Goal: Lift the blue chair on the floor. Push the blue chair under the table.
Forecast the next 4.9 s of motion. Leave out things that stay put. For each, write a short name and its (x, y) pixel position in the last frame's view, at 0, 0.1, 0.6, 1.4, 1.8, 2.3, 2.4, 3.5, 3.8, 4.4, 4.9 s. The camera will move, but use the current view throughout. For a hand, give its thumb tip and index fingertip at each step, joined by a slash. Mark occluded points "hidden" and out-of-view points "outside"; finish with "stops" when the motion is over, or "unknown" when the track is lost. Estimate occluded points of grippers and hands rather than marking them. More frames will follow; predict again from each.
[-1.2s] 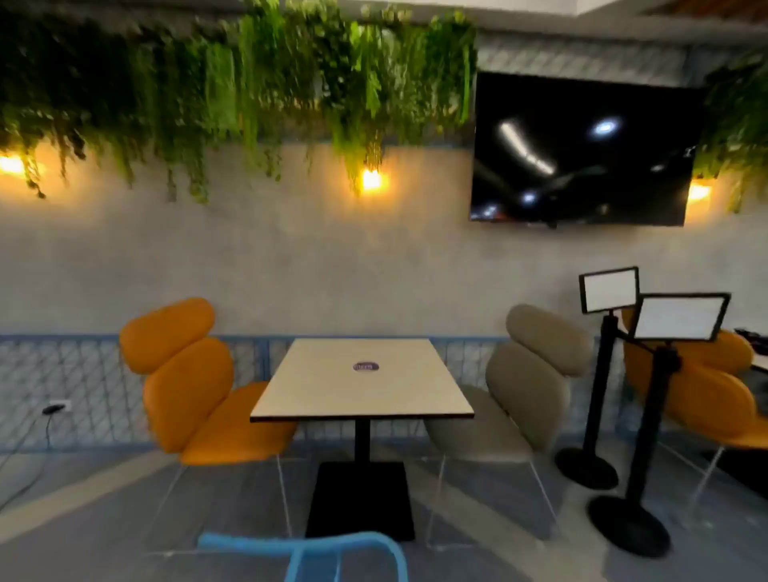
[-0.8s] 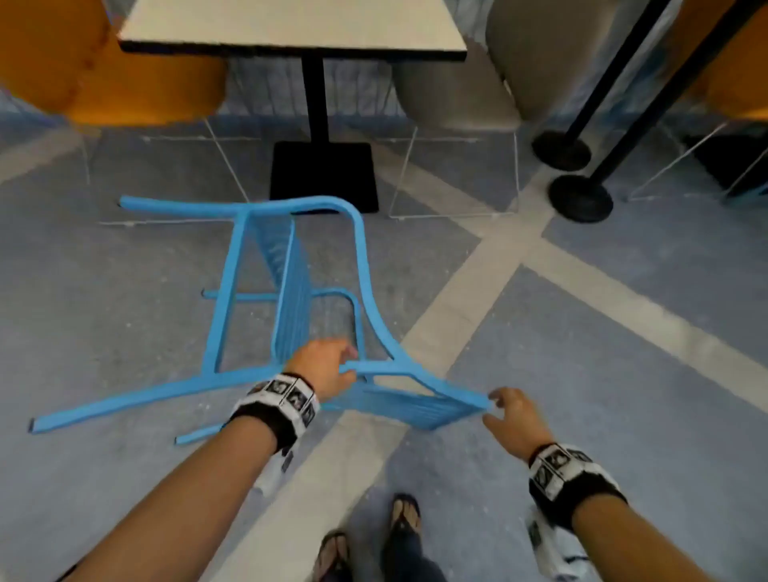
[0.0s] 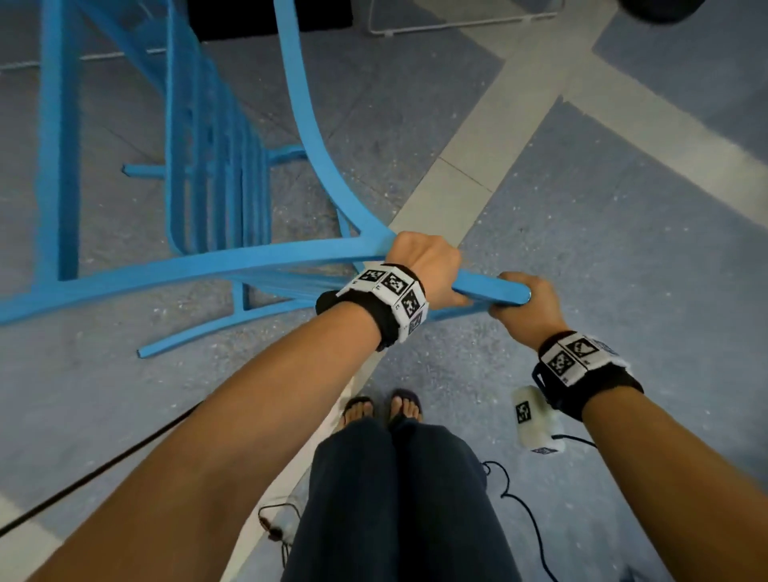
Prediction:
blue slatted chair: (246, 210) (236, 203) outside hidden hidden hidden outside outside outside outside outside
left hand: (477, 299)/(443, 278) (503, 294)/(447, 271) unknown
right hand: (494, 311)/(496, 303) (501, 299)/(507, 292) (566, 274)/(593, 233) unknown

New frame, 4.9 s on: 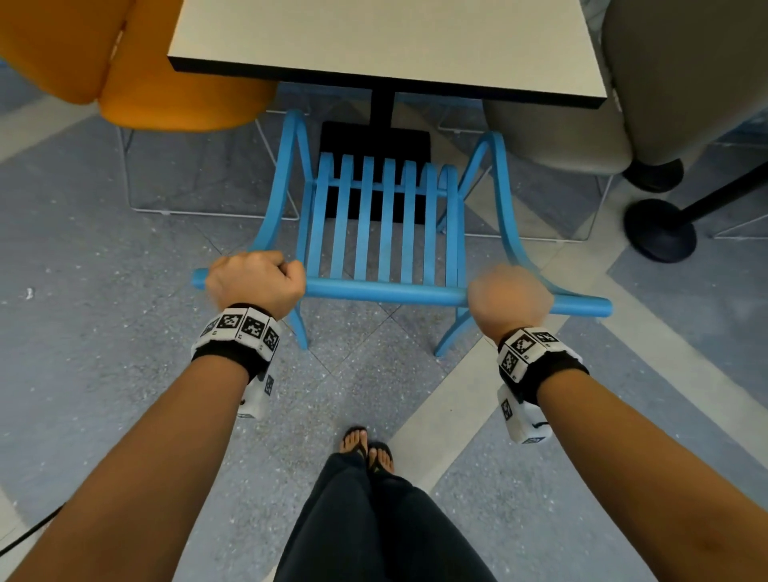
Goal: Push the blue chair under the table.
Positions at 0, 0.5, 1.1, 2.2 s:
left hand: (287, 264)/(282, 285) (297, 256)/(281, 289) (280, 264)/(267, 295) (249, 283)/(240, 321)
right hand: (485, 280)/(486, 306) (517, 274)/(524, 294) (518, 281)/(520, 307) (561, 303)/(562, 334)

